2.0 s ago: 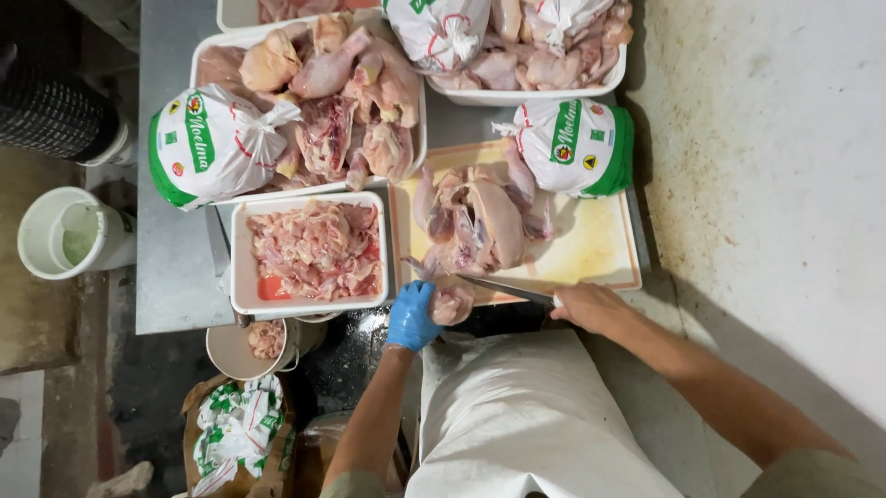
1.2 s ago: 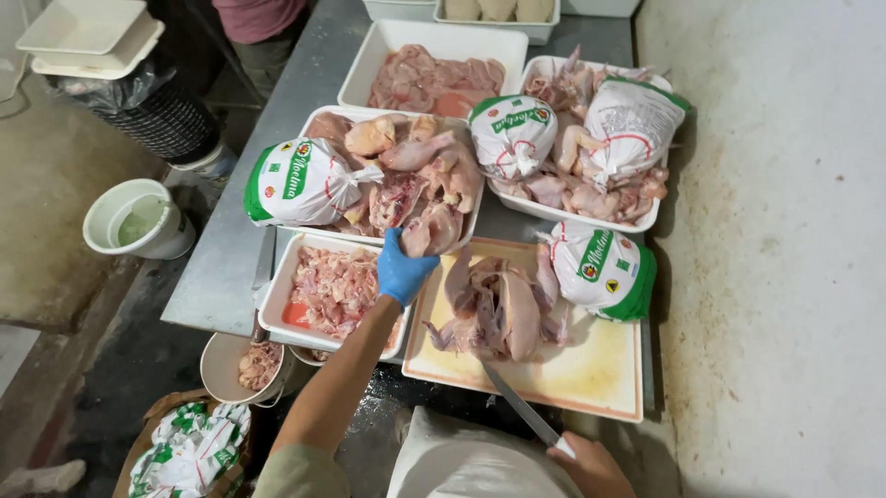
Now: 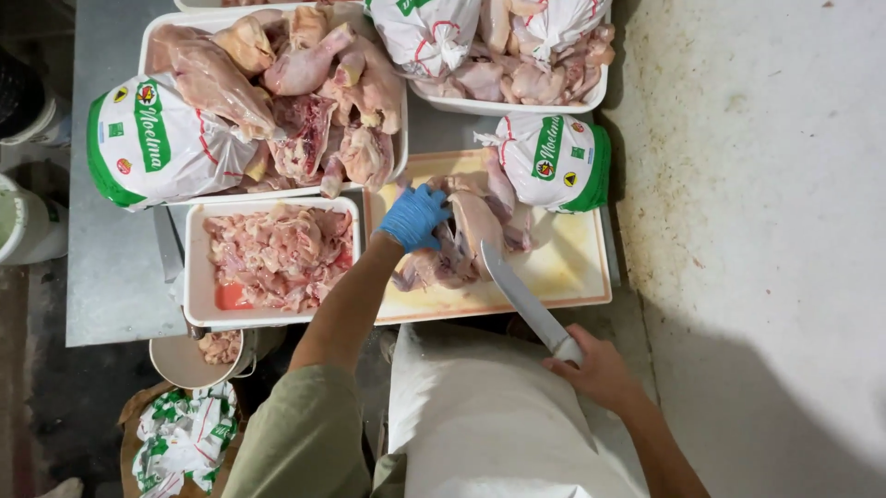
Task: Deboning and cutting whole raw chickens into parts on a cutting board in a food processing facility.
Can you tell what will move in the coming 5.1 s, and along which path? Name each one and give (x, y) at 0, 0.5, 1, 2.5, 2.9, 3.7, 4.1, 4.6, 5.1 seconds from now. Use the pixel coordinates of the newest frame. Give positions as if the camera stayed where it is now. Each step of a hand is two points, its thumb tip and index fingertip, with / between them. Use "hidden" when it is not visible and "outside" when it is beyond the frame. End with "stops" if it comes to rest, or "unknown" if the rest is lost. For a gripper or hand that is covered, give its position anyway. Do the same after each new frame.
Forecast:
white-handled knife: (534, 307) (527, 316) (510, 319) (461, 316) (541, 274) (545, 289) (542, 293) (524, 302) (454, 259)
whole raw chicken carcass: (461, 232) (468, 243) (465, 251) stops
left hand: (437, 246)/(447, 211) (453, 264)/(441, 257) (448, 276)/(445, 274) (303, 238)/(301, 214) (397, 259)/(377, 242) (426, 240)/(425, 232) (427, 231)/(422, 226) (429, 222)/(415, 216) (402, 242)/(395, 243)
right hand: (543, 362)/(555, 345) (540, 365)/(545, 324) (536, 358)/(526, 325) (485, 350)/(473, 306) (547, 319)/(553, 288) (556, 336)/(561, 307) (558, 342)/(561, 310) (550, 347)/(549, 315) (494, 301)/(470, 269)

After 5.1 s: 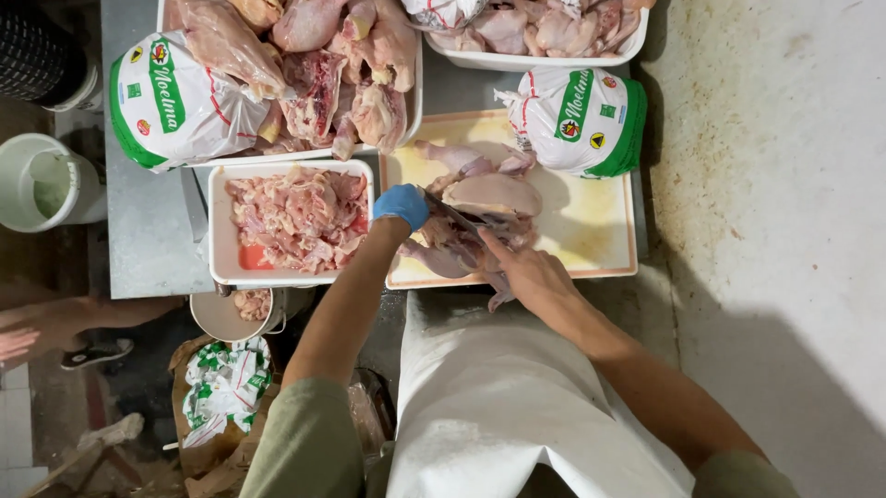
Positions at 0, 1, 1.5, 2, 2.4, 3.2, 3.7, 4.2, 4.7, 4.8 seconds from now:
white-handled knife: (468, 224) (500, 248) (521, 274) (535, 296) (550, 291) (504, 260) (503, 263) (501, 261) (493, 276) (498, 262)
chicken neck piece: hidden (415, 214) hidden hidden hidden (438, 211) (419, 203) (415, 199) (407, 177) (385, 170)
left hand: (420, 207)/(413, 208) (402, 221)/(403, 211) (408, 220)/(429, 198) (459, 234)/(443, 215) (446, 228)/(436, 211) (453, 231)/(443, 195) (427, 214)/(425, 205) (425, 209)/(421, 200) (415, 188)/(412, 178) (396, 182)/(393, 169)
right hand: (508, 270)/(484, 236) (521, 265)/(499, 228) (551, 308)/(528, 274) (570, 328)/(548, 294) (577, 322)/(558, 291) (523, 278)/(509, 255) (525, 279)/(508, 260) (525, 284)/(508, 257) (531, 288)/(504, 266) (539, 292)/(517, 260)

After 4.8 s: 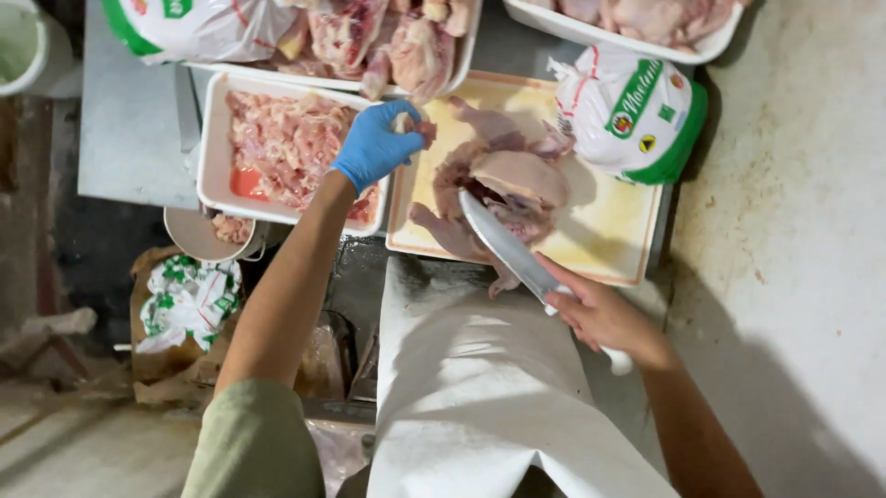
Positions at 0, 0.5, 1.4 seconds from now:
white-handled knife: (516, 257) (471, 262) (396, 239)
chicken neck piece: (417, 129) (166, 232) hidden
left hand: (426, 145)/(426, 130) (180, 242)/(179, 239) (335, 339)/(315, 336)
right hand: (552, 299)/(536, 259) (500, 304)/(495, 254) (479, 313)/(431, 245)

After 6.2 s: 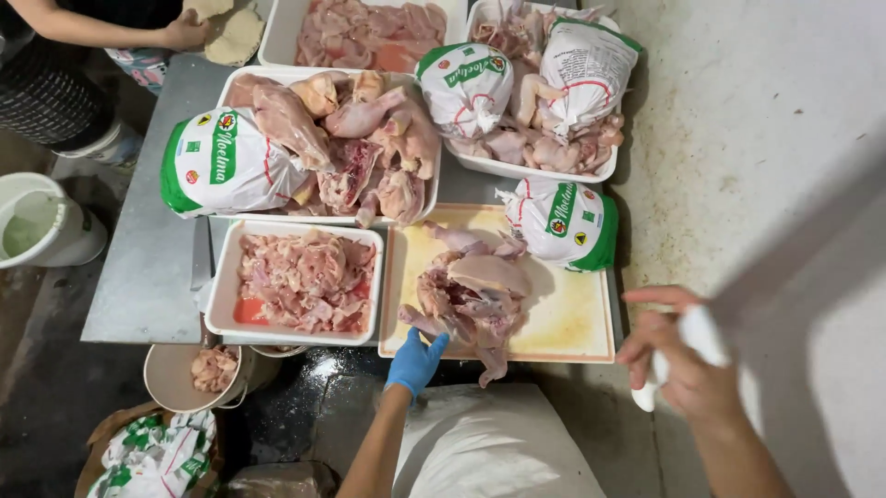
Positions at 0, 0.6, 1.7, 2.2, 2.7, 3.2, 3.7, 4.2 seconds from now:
white-handled knife: (685, 346) (516, 308) (507, 290) (506, 310) (451, 317) (445, 320) (510, 303) (500, 280)
left hand: (445, 335)/(419, 331) (435, 292)/(415, 282) (440, 288)/(422, 283) (433, 301)/(395, 283) (430, 300)/(414, 291) (375, 276)/(366, 263) (298, 311)/(285, 291) (370, 275)/(370, 257)
right hand: (655, 330)/(640, 307) (553, 350)/(558, 338) (536, 325)/(546, 312) (531, 344)/(540, 354) (480, 354)/(495, 363) (483, 361)/(492, 370) (539, 349)/(544, 357) (549, 317)/(525, 291)

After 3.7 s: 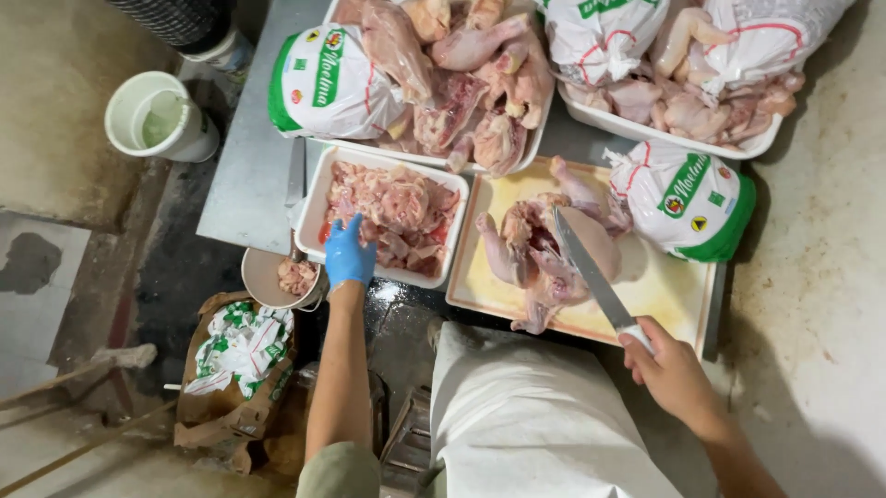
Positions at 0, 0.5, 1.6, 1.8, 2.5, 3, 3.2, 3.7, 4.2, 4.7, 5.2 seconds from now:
white-handled knife: (601, 282) (595, 255) (613, 261) (625, 273) (621, 279) (601, 302) (605, 304) (640, 321) (663, 318) (612, 265) (592, 267)
left hand: (377, 244)/(368, 222) (452, 221)/(455, 202) (568, 252)/(559, 250) (565, 253)/(559, 250) (562, 251)/(552, 251) (562, 239)/(554, 239) (576, 245)/(558, 237) (576, 260)/(567, 233) (544, 245)/(547, 224) (537, 287)/(541, 251) (526, 286)/(542, 263)
right hand: (624, 338)/(626, 347) (644, 307)/(623, 273) (662, 301)/(636, 268) (678, 303)/(649, 273) (675, 326)/(647, 295) (598, 362)/(606, 322) (609, 367)/(606, 325) (675, 382)/(657, 335) (727, 389)/(690, 342) (700, 294)/(646, 283) (683, 295)/(641, 288)

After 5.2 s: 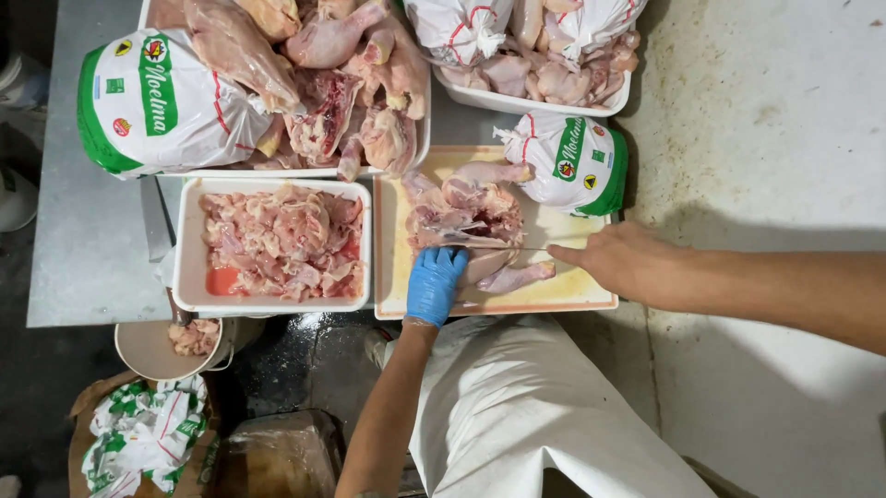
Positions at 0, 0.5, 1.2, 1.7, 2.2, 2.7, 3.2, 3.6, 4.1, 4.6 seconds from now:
white-handled knife: (512, 248) (503, 250) (495, 249) (506, 259) (501, 255) (504, 259) (517, 277) (512, 273) (500, 273) (485, 264)
left hand: (453, 280)/(462, 253) (452, 273)/(465, 259) (452, 276)/(464, 266) (448, 278)/(462, 269) (448, 279)/(463, 269) (449, 282)/(464, 270) (448, 281)/(464, 270) (449, 283)/(463, 274) (451, 285)/(464, 277) (445, 291)/(455, 283)
right hand: (599, 254)/(561, 256) (594, 256)/(544, 254) (570, 261)/(534, 254) (573, 270)/(544, 271) (581, 264)/(544, 259) (563, 268)/(537, 270) (592, 323)/(559, 303) (590, 298)/(535, 280) (568, 296)/(526, 286) (549, 293)/(505, 278)

